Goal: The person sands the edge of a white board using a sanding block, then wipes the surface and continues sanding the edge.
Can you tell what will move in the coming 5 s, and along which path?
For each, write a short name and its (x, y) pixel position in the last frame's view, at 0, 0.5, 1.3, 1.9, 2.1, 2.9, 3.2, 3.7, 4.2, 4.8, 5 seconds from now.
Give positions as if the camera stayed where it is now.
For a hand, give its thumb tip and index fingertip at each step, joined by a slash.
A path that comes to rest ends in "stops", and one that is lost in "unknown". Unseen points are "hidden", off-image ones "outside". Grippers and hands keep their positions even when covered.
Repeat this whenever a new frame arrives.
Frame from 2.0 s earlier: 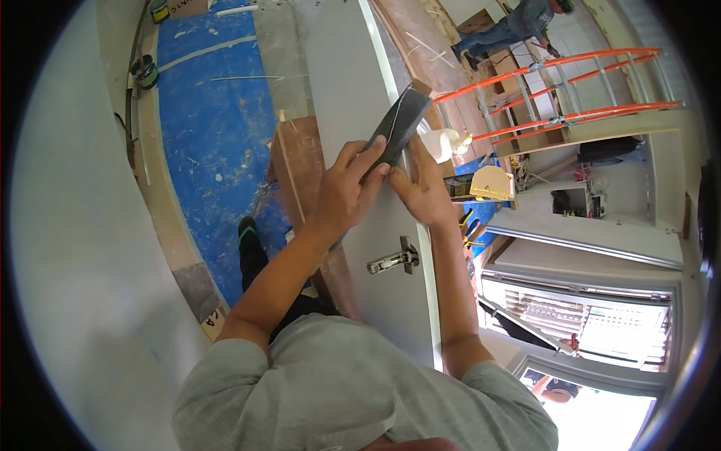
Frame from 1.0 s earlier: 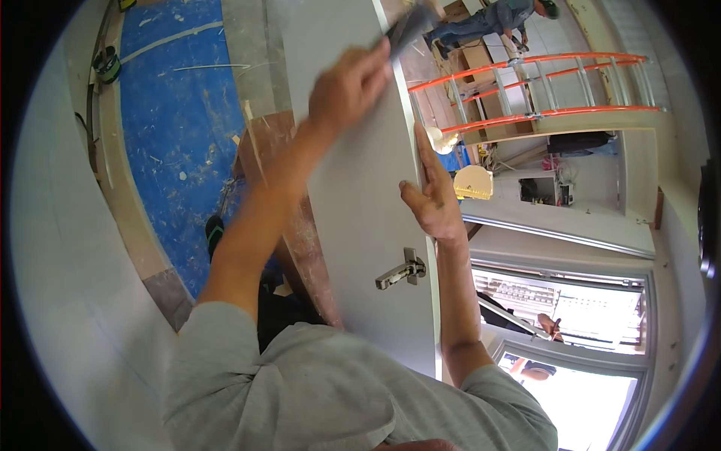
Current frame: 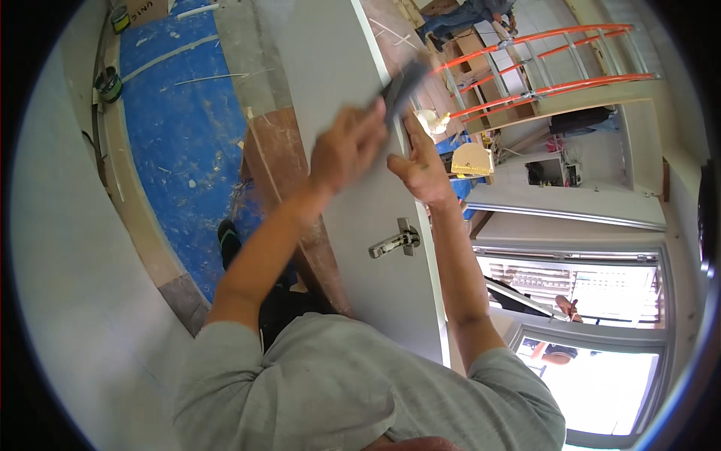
sanding block (wooden stick wrapped in dark sandpaper): (377, 118) (377, 124) (375, 124) (326, 12) (353, 63) (363, 84) (327, 11) (363, 59) (366, 111) (336, 18) (331, 35)
white board with metal hinges: (360, 186) (347, 110) (345, 113) (342, 119) (360, 129) (354, 143) (345, 119) (352, 136) (353, 98) (347, 116) (348, 104)
left hand: (375, 112)/(378, 86) (381, 129)/(384, 99) (377, 129)/(381, 101) (343, 12)/outside (357, 56)/(352, 35) (362, 73)/(363, 53) (348, 13)/outside (367, 68)/(370, 44) (373, 100)/(381, 72) (351, 20)/(351, 1) (344, 25)/(340, 7)
right hand: (393, 167)/(393, 109) (394, 170)/(396, 110) (401, 170)/(404, 111) (397, 169)/(401, 110) (397, 176)/(403, 118) (402, 181)/(407, 121) (401, 177)/(406, 116) (400, 174)/(408, 119) (397, 173)/(405, 118) (399, 175)/(406, 118) (390, 150)/(403, 90)

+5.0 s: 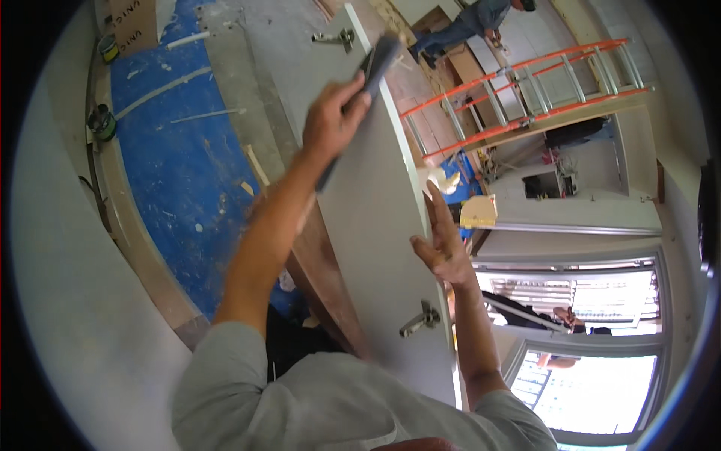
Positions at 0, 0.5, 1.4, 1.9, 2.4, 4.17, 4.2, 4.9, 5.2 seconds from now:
sanding block (wooden stick wrapped in dark sandpaper): (351, 110) (359, 92) (344, 82) (361, 102) (268, 112) (334, 35) (337, 34) (345, 33) (344, 33)
white board with metal hinges: (374, 192) (374, 197) (373, 203) (383, 207) (362, 183) (331, 123) (332, 122) (332, 107) (332, 107)
left hand: (365, 99)/(360, 77) (371, 82)/(361, 65) (359, 43)/(344, 34) (365, 58)/(349, 50) (279, 102)/(271, 77) (334, 40)/(347, 17) (336, 41)/(351, 18) (343, 44)/(355, 24) (339, 39)/(352, 20)
right hand: (415, 238)/(427, 178) (389, 173)/(403, 128) (384, 175)/(400, 128) (385, 175)/(401, 131) (392, 174)/(405, 132) (371, 77)/(375, 47) stops

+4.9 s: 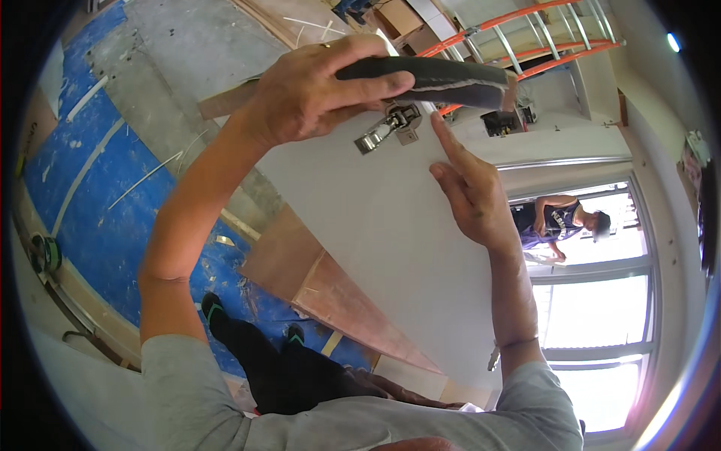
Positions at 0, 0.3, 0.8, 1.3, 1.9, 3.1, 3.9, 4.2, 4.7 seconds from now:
sanding block (wooden stick wrapped in dark sandpaper): (366, 81) (369, 86) (344, 78) (327, 78) (341, 95) (268, 115) (245, 85) (157, 103) (197, 307)
white board with metal hinges: (394, 231) (391, 229) (394, 233) (401, 233) (401, 232) (418, 246) (410, 255) (419, 234) (389, 243)
left hand: (358, 95)/(397, 72) (353, 90)/(390, 64) (338, 94)/(371, 66) (345, 100)/(363, 64) (364, 112)/(376, 72) (354, 22)/(331, 25) (357, 2)/(330, 15) outside/(225, 9) (190, 253)/(197, 248)
right hand: (433, 170)/(435, 116) (433, 171)/(434, 116) (434, 167)/(434, 112) (431, 170)/(434, 113) (430, 173)/(431, 117) (370, 139)/(365, 55) (367, 144)/(351, 58) (381, 137)/(377, 56) (406, 144)/(401, 63)

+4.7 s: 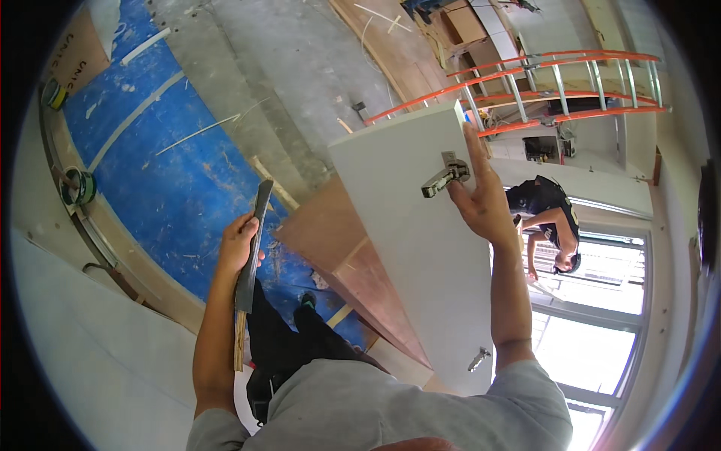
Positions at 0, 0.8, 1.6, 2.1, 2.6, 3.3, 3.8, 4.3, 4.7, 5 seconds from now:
sanding block (wooden stick wrapped in dark sandpaper): (249, 262) (264, 270) (424, 119) (436, 131) (451, 125) (420, 94) (426, 105) (300, 140) (375, 234) (410, 252)
white board with metal hinges: (428, 248) (444, 246) (435, 254) (434, 249) (438, 245) (441, 238) (438, 238) (446, 265) (451, 290) (448, 286)
left hand: (256, 216)/(259, 212) (279, 226)/(279, 215) (427, 137)/(452, 112) (434, 142)/(470, 137) (429, 134)/(466, 130) (422, 112)/(451, 97) (431, 125)/(458, 115) (305, 121)/(294, 88) (383, 221)/(368, 187) (427, 235)/(410, 206)
right hand: (456, 182)/(469, 124) (452, 179)/(437, 97) (460, 222)/(476, 187) (461, 224)/(477, 194) (466, 223)/(483, 194) (467, 221)/(482, 193) (466, 220)/(481, 192) (462, 223)/(478, 194) (468, 263)/(485, 230) (479, 266)/(487, 243)

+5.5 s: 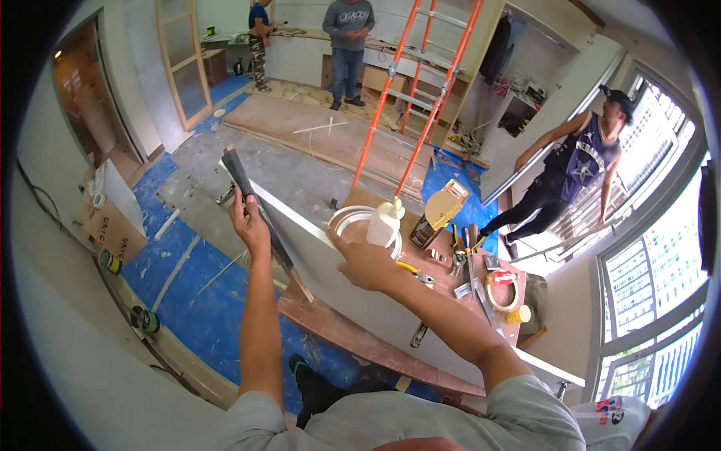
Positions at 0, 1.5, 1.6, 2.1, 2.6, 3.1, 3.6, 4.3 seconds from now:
sanding block (wooden stick wrapped in dark sandpaper): (261, 219) (283, 233) (265, 229) (288, 245) (325, 271) (353, 287) (317, 266) (356, 283)
white board with metal hinges: (355, 291) (341, 285) (336, 286) (350, 296) (369, 305) (376, 314) (367, 309) (379, 315)
left hand: (250, 197)/(238, 189) (286, 221)/(273, 206) (271, 213)/(258, 199) (293, 232)/(280, 217) (321, 257)/(309, 242) (355, 283)/(345, 266) (330, 263)/(323, 245) (358, 281)/(350, 264)
right hand: (341, 271)/(334, 232) (344, 274)/(340, 238) (340, 273)/(336, 238) (346, 272)/(340, 238) (343, 269)/(340, 237) (388, 300)/(380, 265) (386, 301)/(377, 271) (386, 301)/(381, 273)

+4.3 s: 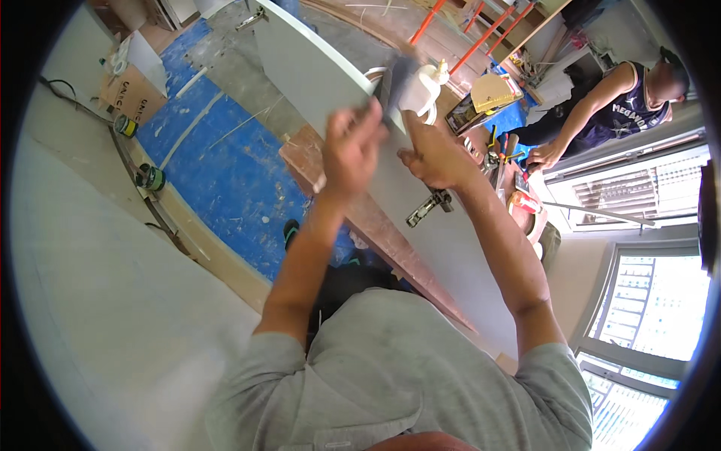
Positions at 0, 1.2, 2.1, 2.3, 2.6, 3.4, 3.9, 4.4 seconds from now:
sanding block (wooden stick wrapped in dark sandpaper): (372, 118) (361, 112) (304, 73) (290, 136) (279, 176) (296, 178) (359, 113) (345, 103)
white board with metal hinges: (389, 169) (389, 172) (373, 158) (367, 157) (376, 147) (367, 147) (335, 99) (376, 152)
left hand: (374, 119)/(370, 91) (367, 109)/(363, 83) (320, 69)/(308, 51) (282, 86)/(263, 72) (285, 170)/(271, 151) (299, 167)/(286, 151) (380, 110)/(367, 80) (362, 104)/(352, 77)
right hand: (401, 153)/(404, 121) (400, 149)/(404, 117) (406, 146)/(404, 110) (390, 125)/(387, 94) (335, 55)/(353, 45) (392, 94)/(403, 101) (398, 118)/(392, 94) (390, 124)/(392, 97)

